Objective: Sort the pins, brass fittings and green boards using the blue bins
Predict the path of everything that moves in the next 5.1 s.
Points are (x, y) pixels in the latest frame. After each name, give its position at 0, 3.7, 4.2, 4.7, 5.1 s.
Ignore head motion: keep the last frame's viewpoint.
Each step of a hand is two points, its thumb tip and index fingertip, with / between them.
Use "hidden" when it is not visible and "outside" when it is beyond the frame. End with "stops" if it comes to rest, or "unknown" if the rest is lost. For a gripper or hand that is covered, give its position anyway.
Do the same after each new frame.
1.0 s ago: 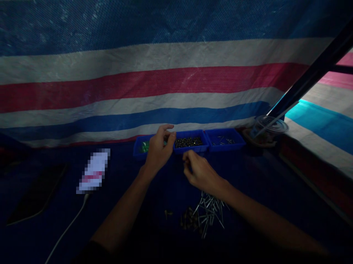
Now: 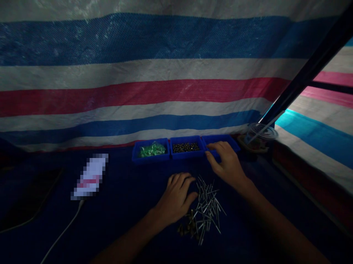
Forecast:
blue bin of brass fittings: (186, 147) (193, 159) stops
left hand: (196, 193)/(197, 181) (186, 155)/(190, 154) (185, 232)/(189, 211) (178, 218)/(187, 215) (175, 191)/(181, 185)

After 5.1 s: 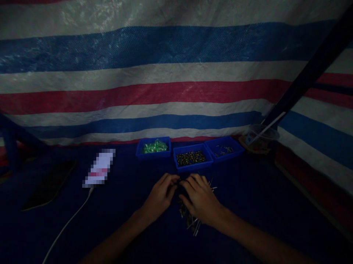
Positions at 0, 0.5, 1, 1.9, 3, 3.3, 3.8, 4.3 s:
blue bin of brass fittings: (192, 158) (192, 158) (192, 158) (192, 158) (186, 146) stops
small brass fitting: (179, 182) (177, 187) (186, 170) (187, 173) hidden hidden hidden hidden
left hand: (173, 186)/(179, 181) (173, 190)/(175, 192) (175, 189)/(178, 187) (183, 174)/(184, 170) (181, 198)/(190, 188) (182, 193)/(185, 194) (181, 147)/(180, 157) (186, 159)/(187, 163)
right hand: (182, 197)/(180, 188) (179, 190)/(178, 187) (190, 170)/(187, 172) (193, 174)/(191, 174) (187, 157)/(192, 150) (195, 154)/(196, 145) (195, 155)/(196, 145) (195, 145)/(192, 145)

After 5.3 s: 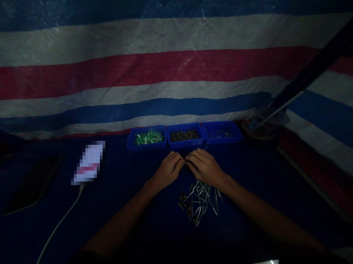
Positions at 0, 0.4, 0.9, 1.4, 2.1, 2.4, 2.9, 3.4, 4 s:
pile of steel pins: (203, 195) (203, 195) (202, 193) (193, 187) (204, 185) stops
small brass fitting: (185, 161) (203, 122) hidden hidden hidden hidden hidden hidden hidden
left hand: (184, 160)/(183, 168) (180, 194)/(186, 193) (180, 187)/(182, 188) (178, 177)/(181, 176) (181, 187)/(183, 178) (197, 219)/(195, 184) (174, 143)/(173, 137) (172, 138)/(172, 131) (171, 140)/(171, 129)
right hand: (187, 163)/(185, 162) (203, 127)/(200, 124) (201, 217)/(198, 174) (185, 196)/(191, 166) (205, 160)/(200, 159) (193, 141)/(201, 121) (198, 139)/(200, 129) (197, 136)/(199, 127) (200, 136)/(200, 128)

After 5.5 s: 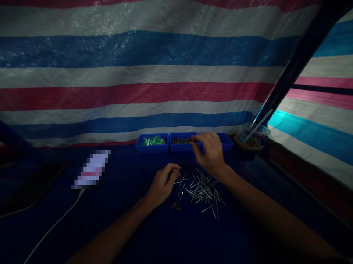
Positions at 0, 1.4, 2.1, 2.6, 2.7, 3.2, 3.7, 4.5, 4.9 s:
left hand: (178, 171)/(181, 170) (168, 155)/(169, 147) (175, 171)/(180, 166) (175, 171)/(178, 167) (176, 171)/(178, 167) (175, 206)/(183, 205) (176, 186)/(178, 185) (175, 225)/(179, 219) (170, 193)/(179, 191)
right hand: (192, 145)/(190, 138) (200, 153)/(198, 150) (194, 163)/(191, 160) (184, 176)/(181, 170) (182, 178)/(180, 172) (183, 177)/(182, 174) (182, 189)/(179, 181) (189, 150)/(190, 142) (185, 175)/(185, 176)

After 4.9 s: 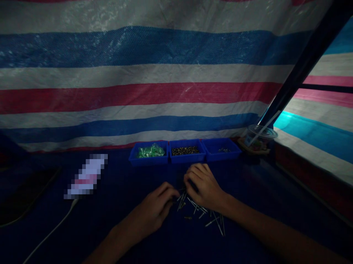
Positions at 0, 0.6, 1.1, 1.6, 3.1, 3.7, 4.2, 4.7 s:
small brass fitting: (179, 194) (182, 178) hidden hidden hidden hidden hidden hidden
left hand: (170, 203)/(180, 201) (172, 191)/(173, 179) (175, 197)/(176, 199) (178, 192)/(179, 199) (185, 207)/(184, 205) (182, 192)/(179, 207) (184, 216)/(185, 220) (181, 196)/(178, 211)
right hand: (186, 183)/(187, 184) (189, 180)/(186, 178) (195, 183)/(191, 176) (198, 197)/(196, 186) (221, 153)/(226, 147) (187, 203)/(185, 199) (190, 169)/(190, 160) (187, 208)/(185, 202)

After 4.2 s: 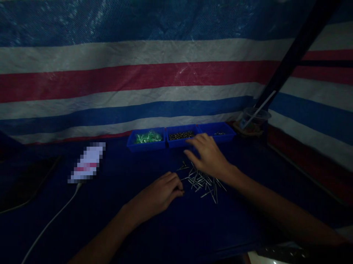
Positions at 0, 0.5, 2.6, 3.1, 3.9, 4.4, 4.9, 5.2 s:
steel pin: hidden hidden (190, 185) (189, 182) (189, 169) (204, 146) (216, 126) hidden
left hand: (181, 190)/(182, 194) (178, 173)/(175, 186) (185, 186)/(185, 186) (184, 182)/(182, 182) (183, 166)/(182, 179) (181, 173)/(180, 179) (185, 179)/(184, 177) (182, 177)/(181, 180)
right hand: (186, 150)/(186, 142) (183, 182)/(181, 178) unknown

